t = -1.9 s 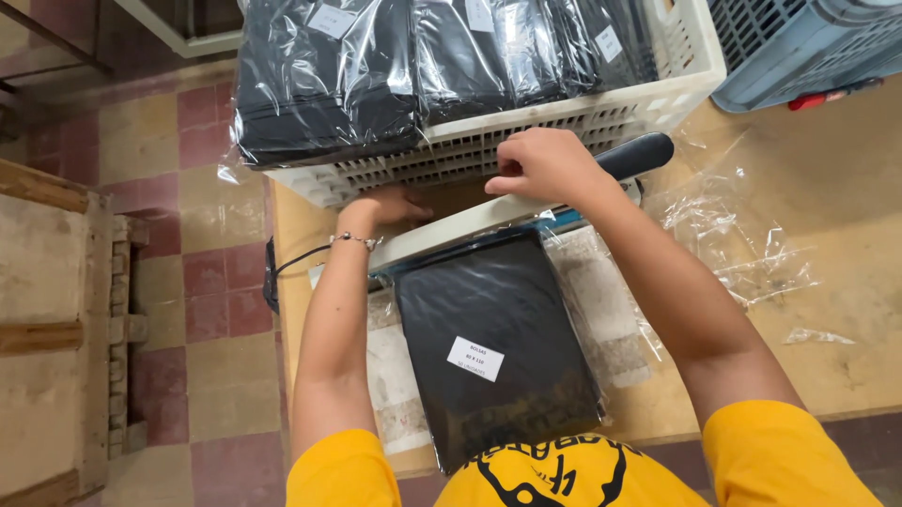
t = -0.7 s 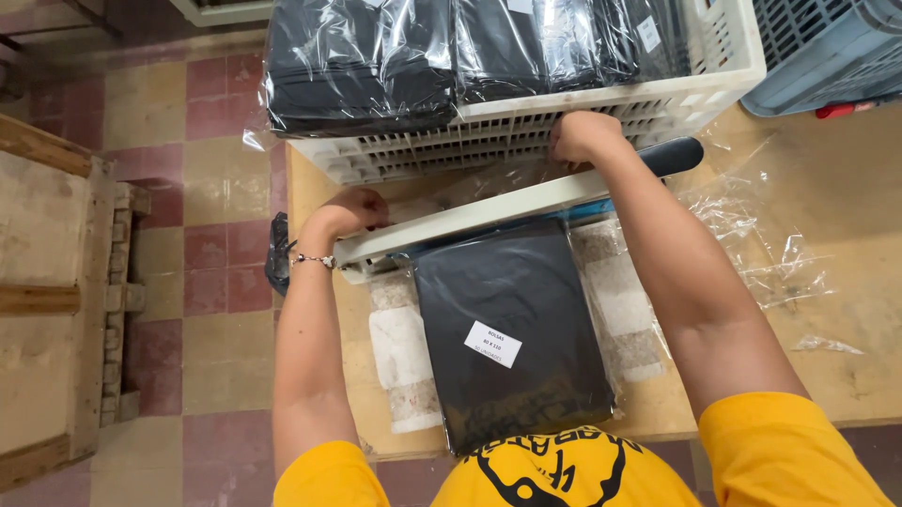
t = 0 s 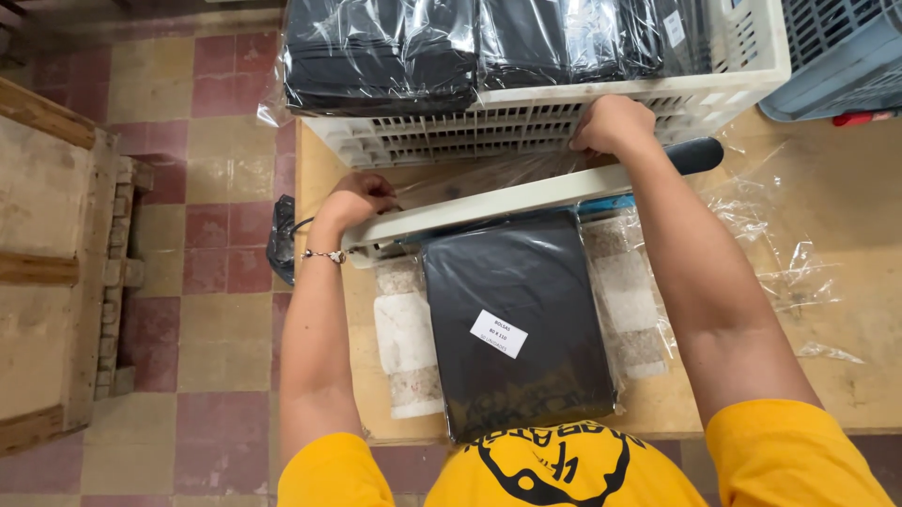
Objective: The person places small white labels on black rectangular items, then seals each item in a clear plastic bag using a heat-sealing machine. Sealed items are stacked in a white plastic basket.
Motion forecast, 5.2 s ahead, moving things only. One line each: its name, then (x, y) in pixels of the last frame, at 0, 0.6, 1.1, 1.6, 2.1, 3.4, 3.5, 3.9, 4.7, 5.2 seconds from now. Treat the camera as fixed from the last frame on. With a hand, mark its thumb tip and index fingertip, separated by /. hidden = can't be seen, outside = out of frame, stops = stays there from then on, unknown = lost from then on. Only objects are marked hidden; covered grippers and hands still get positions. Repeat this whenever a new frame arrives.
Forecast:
black labeled pack in clear plastic bag: (517, 324) (516, 327) (512, 326) (516, 318) (517, 306) (528, 293) (521, 294) (508, 300) (557, 294) (562, 288)
white heat sealer arm with black grip: (528, 200) (520, 204) (512, 212) (519, 215) (525, 217) (514, 207) stops
left hand: (398, 203)/(396, 196) (395, 202)/(391, 197) (392, 208)/(390, 203) (390, 205)/(390, 200) (386, 201)/(388, 202) (439, 324)/(424, 316) (454, 368)/(430, 358) (493, 421)/(481, 413) (491, 336)/(441, 331) (484, 323)/(455, 317)
right hand: (571, 145)/(574, 138) (561, 142)/(570, 136) (548, 153)/(555, 149) (546, 159)/(557, 155) (552, 155)/(558, 153) (543, 132)/(579, 144) unknown

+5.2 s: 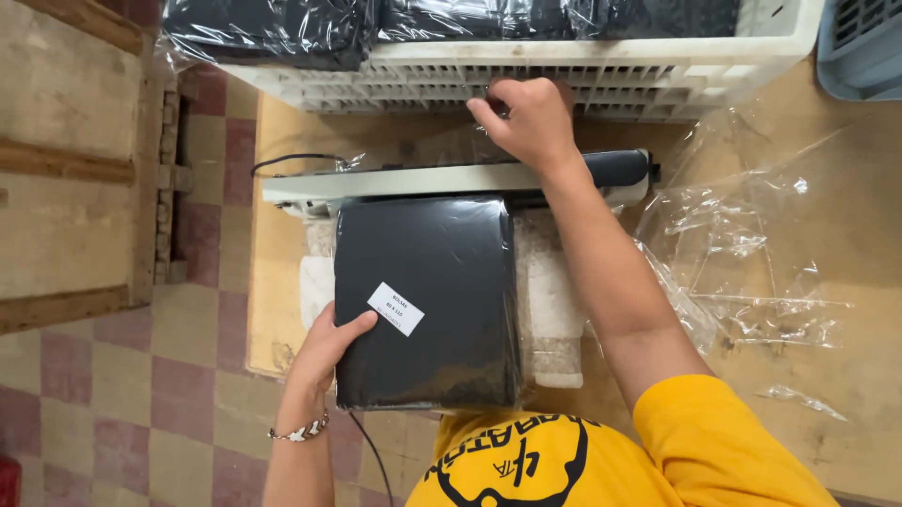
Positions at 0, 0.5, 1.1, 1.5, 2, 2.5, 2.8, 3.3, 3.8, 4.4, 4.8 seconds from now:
black labeled pack in clear plastic bag: (426, 301) (428, 301) (440, 288) (455, 316) (455, 352) (479, 360) (450, 140) outside outside stops
white heat sealer arm with black grip: (458, 179) (458, 178) (438, 167) stops
clear plastic offcut strip: hidden hidden hidden hidden hidden hidden hidden hidden (513, 211) (579, 348) (795, 215)
left hand: (373, 313)/(367, 295) (376, 308)/(378, 291) (397, 304)/(385, 285) (399, 362)/(375, 311) (388, 366)/(384, 335) (375, 455)/(351, 397) outside outside (421, 76)/(397, 23) (530, 349)/(556, 332) (785, 256)/(787, 169)
right hand: (474, 100)/(509, 116) (472, 98)/(508, 117) (451, 129)/(502, 157) (480, 292)/(527, 248) (483, 381)/(502, 340) (524, 405)/(532, 379) (513, 302)/(584, 221) outside (504, 195)/(508, 194) (602, 356)/(601, 368) outside

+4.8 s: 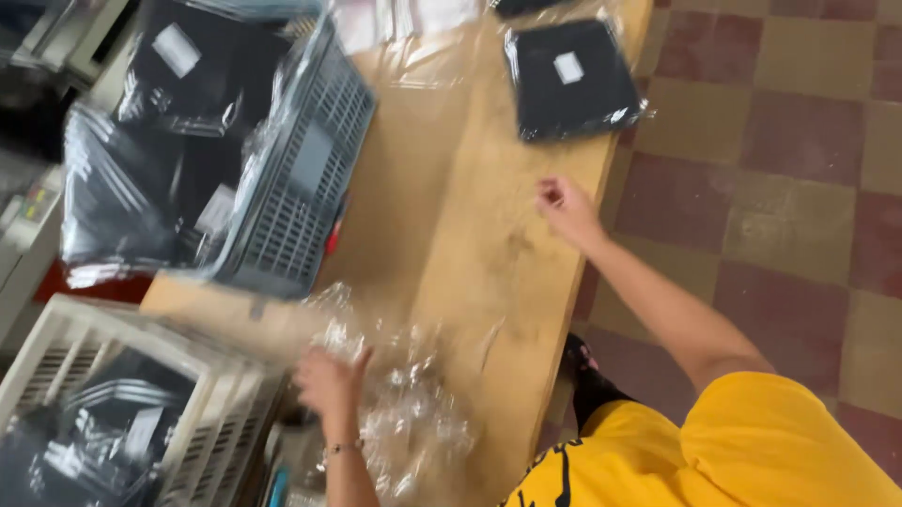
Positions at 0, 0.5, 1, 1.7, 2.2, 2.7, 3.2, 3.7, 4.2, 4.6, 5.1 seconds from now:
black labeled pack in clear plastic bag: (571, 79) (563, 102) (550, 168) (527, 224) outside outside outside outside outside outside outside
left hand: (372, 352)/(314, 348) (523, 126)/(498, 138) (525, 177)/(507, 194) (503, 230)/(474, 230) outside outside outside unknown
right hand: (533, 206)/(537, 189) (592, 91)/(621, 88) (586, 152)/(601, 138) (550, 207)/(553, 175) outside/(350, 483) outside outside outside outside outside outside

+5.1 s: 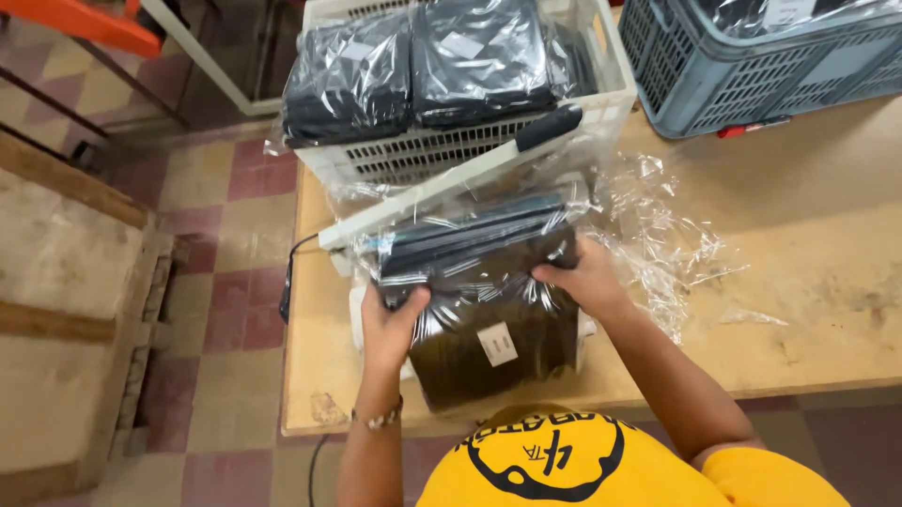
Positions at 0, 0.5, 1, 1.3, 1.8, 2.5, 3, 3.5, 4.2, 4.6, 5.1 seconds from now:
black labeled pack in clear plastic bag: (486, 310) (488, 326) (486, 330) (487, 331) (488, 330) (491, 334) (491, 326) (491, 327) (488, 320) stops
left hand: (436, 287)/(409, 266) (411, 250)/(407, 265) (380, 247)/(382, 264) (392, 250)/(389, 256) (360, 226)/(356, 241) (386, 223)/(383, 226) (382, 215)/(380, 218) (388, 214)/(387, 211) (386, 203)/(385, 209) (378, 209)/(380, 212) (369, 209)/(372, 212)
right hand: (531, 277)/(546, 251) (506, 236)/(535, 230) (527, 199)/(529, 198) (524, 191)/(529, 190) (525, 183)/(535, 187) (534, 172)/(543, 177) (534, 175)/(542, 178) (535, 170)/(542, 173) stops

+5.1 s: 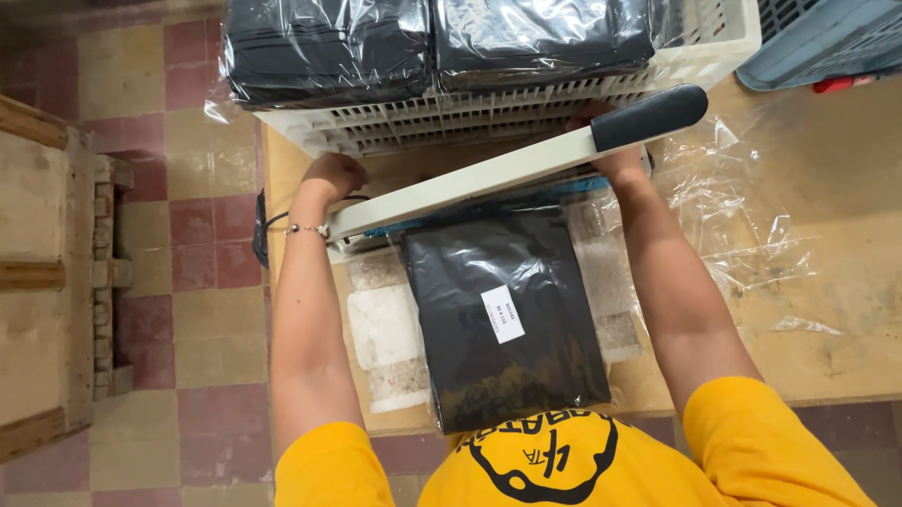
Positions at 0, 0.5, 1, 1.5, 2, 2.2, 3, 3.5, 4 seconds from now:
white heat sealer arm with black grip: (516, 166) (504, 179) (488, 187) (485, 193) (483, 195) (482, 197) (478, 196) stops
left hand: (364, 179)/(366, 180) (519, 317)/(504, 272) (569, 316)/(546, 247) (573, 314)/(548, 245) (573, 306)/(549, 236) (574, 306)/(550, 236) (468, 358)/(410, 341) (457, 350)/(417, 346) (461, 349)/(413, 343)
right hand: (587, 131)/(590, 134) (532, 155)/(553, 157) (514, 169)/(544, 159) (513, 166)/(540, 157) (513, 170)/(539, 162) (513, 174)/(535, 163) (510, 180)/(529, 165) stops

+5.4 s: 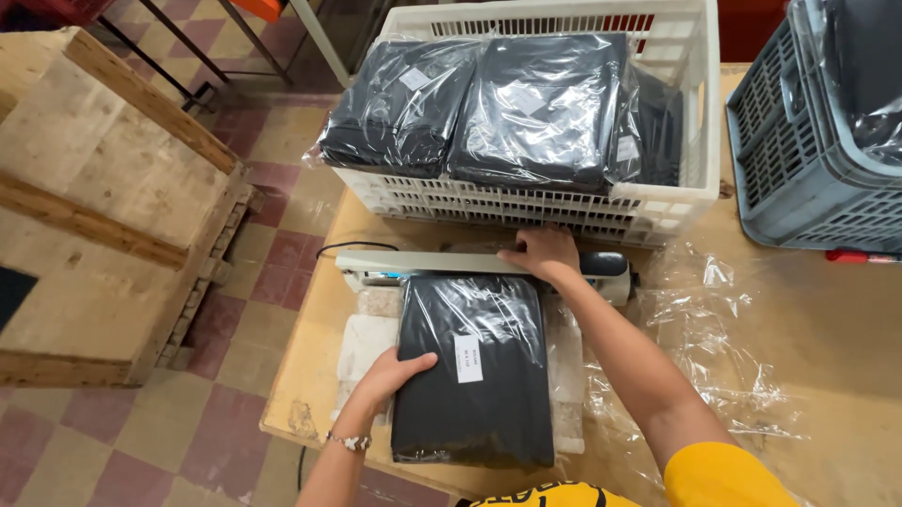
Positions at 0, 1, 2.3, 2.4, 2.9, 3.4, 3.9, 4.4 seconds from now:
black labeled pack in clear plastic bag: (472, 366) (474, 366) (461, 416) (459, 416) (462, 423) (480, 426) (481, 396) (518, 110)
white heat sealer arm with black grip: (479, 263) (475, 262) (463, 250) stops
left hand: (459, 355)/(429, 354) (447, 348)/(429, 331) (421, 440)/(417, 397) (421, 446)/(419, 406) (422, 427)/(418, 406) (425, 426)/(415, 396) (403, 346)/(408, 328) (457, 69)/(450, 61)
right hand: (499, 253)/(522, 254) (498, 255)/(519, 251) (374, 318)/(390, 319) (351, 328)/(350, 323) (507, 447)/(553, 406) (516, 480)/(561, 418) (526, 448)/(535, 418) (568, 76)/(586, 84)

